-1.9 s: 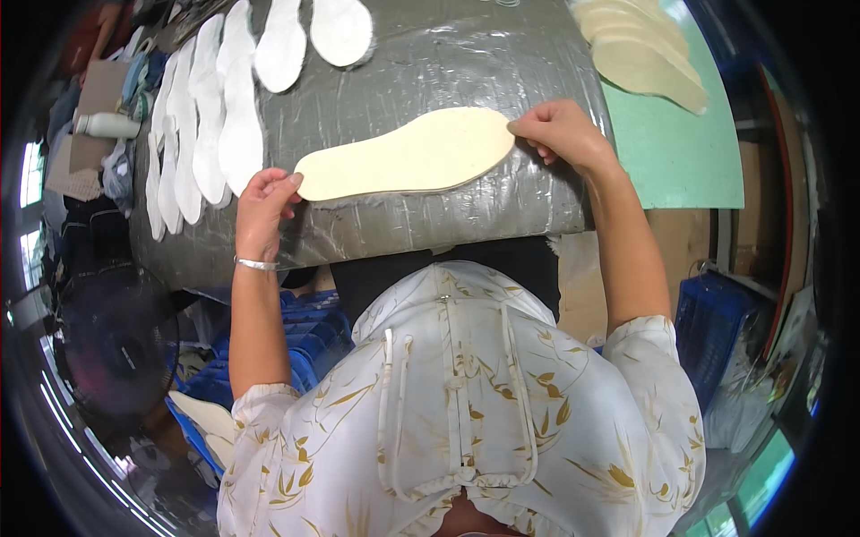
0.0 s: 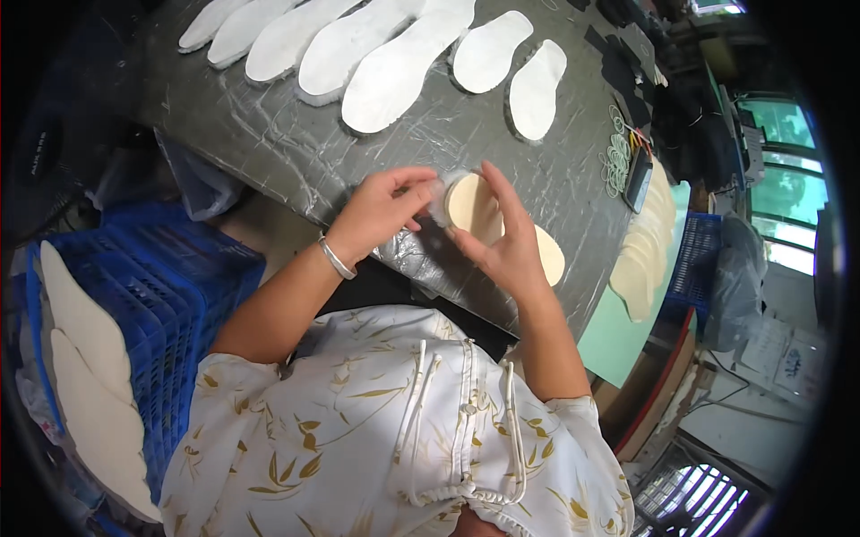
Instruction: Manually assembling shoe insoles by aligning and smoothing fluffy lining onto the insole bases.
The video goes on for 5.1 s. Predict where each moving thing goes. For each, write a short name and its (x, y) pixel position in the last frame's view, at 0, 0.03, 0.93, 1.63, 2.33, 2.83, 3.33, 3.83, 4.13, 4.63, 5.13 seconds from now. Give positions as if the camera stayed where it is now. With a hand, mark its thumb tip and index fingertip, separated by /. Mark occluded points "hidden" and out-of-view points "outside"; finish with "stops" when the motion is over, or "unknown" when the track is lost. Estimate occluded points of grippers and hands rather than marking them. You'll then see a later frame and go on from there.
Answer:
cream insole with white fluffy lining: (484, 222) (485, 221) (484, 219) (493, 238) (501, 242) (512, 234) (549, 246) (548, 194) (550, 177) (534, 242) (534, 259)
left hand: (431, 183)/(433, 173) (436, 188)/(440, 181) (440, 189)/(447, 192) (433, 224)/(443, 178) (431, 187)/(446, 169) (421, 184)/(430, 166) (469, 213)/(484, 161) (523, 135)/(542, 143) (518, 141)/(534, 136) (509, 215)/(510, 208) (505, 226)/(511, 221)
right hand: (456, 232)/(487, 164) (457, 234)/(488, 166) (457, 234)/(478, 175) (475, 254)/(495, 203) (535, 298)/(562, 252) (549, 300)/(562, 294) (586, 265)/(597, 264) (587, 232)/(591, 210) (591, 206)/(590, 199) (565, 251)/(570, 232) (552, 282)/(562, 272)

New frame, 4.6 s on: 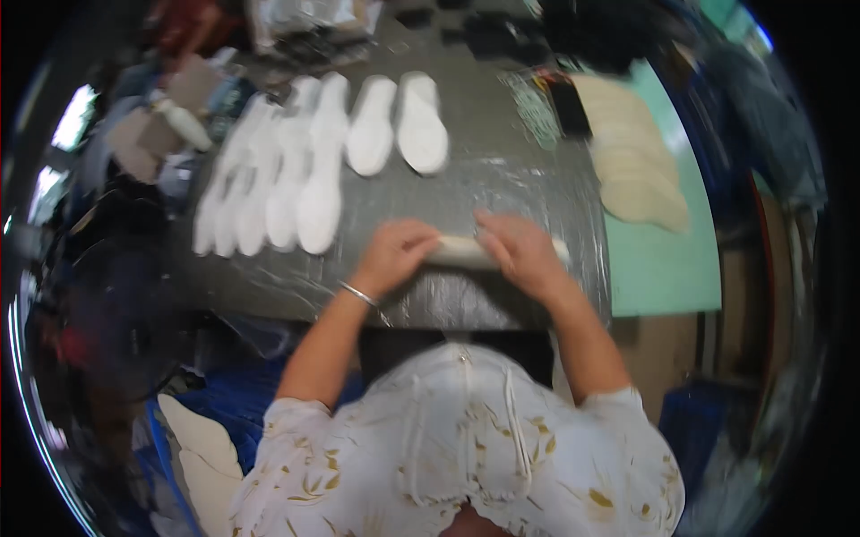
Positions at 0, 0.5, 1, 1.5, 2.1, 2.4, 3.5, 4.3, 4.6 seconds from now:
cream insole with white fluffy lining: (464, 250) (477, 261) (469, 254) (496, 201) (465, 240) (449, 265) (468, 248) (488, 219) (473, 204)
left hand: (431, 244)/(431, 238) (432, 254)/(435, 247) (437, 246)/(437, 241) (473, 261)/(463, 213) (429, 258)/(439, 241) (431, 278)/(434, 253) (465, 251)/(463, 231) (452, 215)/(452, 181) (443, 188)/(447, 167)
right hand: (490, 237)/(487, 220) (510, 268)/(514, 254) (492, 256)/(492, 240) (517, 214)/(505, 200) (510, 234)/(510, 204) (477, 258)/(476, 250) (516, 246)/(508, 239) (527, 210)/(523, 188) (523, 195)/(515, 147)

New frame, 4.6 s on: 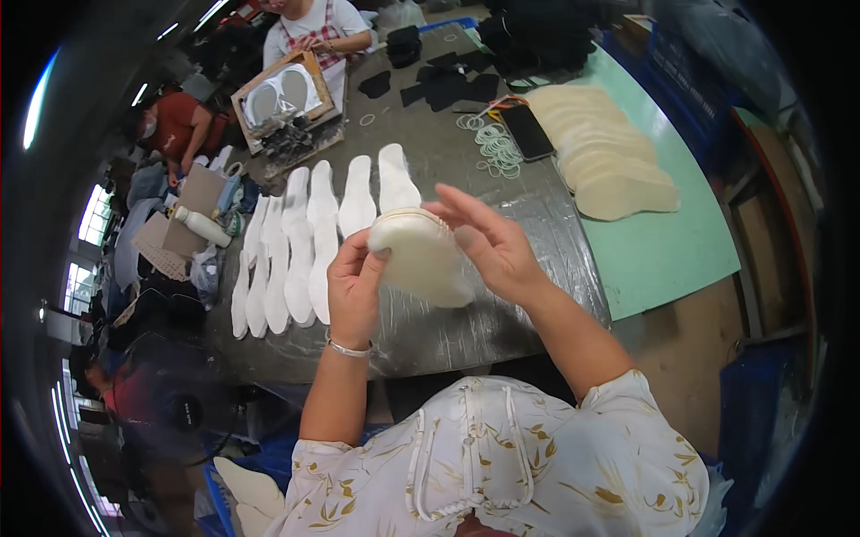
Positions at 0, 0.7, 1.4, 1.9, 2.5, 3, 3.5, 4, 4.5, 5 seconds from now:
cream insole with white fluffy lining: (422, 256) (420, 253) (431, 264) (418, 270) (434, 279) (470, 293) (467, 296) (482, 299) (506, 282) (482, 266)
left hand: (390, 251)/(393, 232) (392, 256)/(390, 237) (399, 253)/(399, 241) (396, 251)/(399, 232) (381, 248)/(390, 240) (429, 271)/(416, 246) (437, 299)/(435, 278) (470, 299)/(471, 292) (471, 281)/(471, 275) (465, 263)/(477, 266)
right hand: (451, 240)/(438, 198) (436, 240)/(425, 224) (432, 226)/(439, 219) (421, 238)/(414, 201) (444, 244)/(436, 230) (461, 274)/(461, 269) (495, 293)/(498, 288) (532, 292)/(531, 283) (553, 273)/(543, 263) (552, 277)/(561, 230)

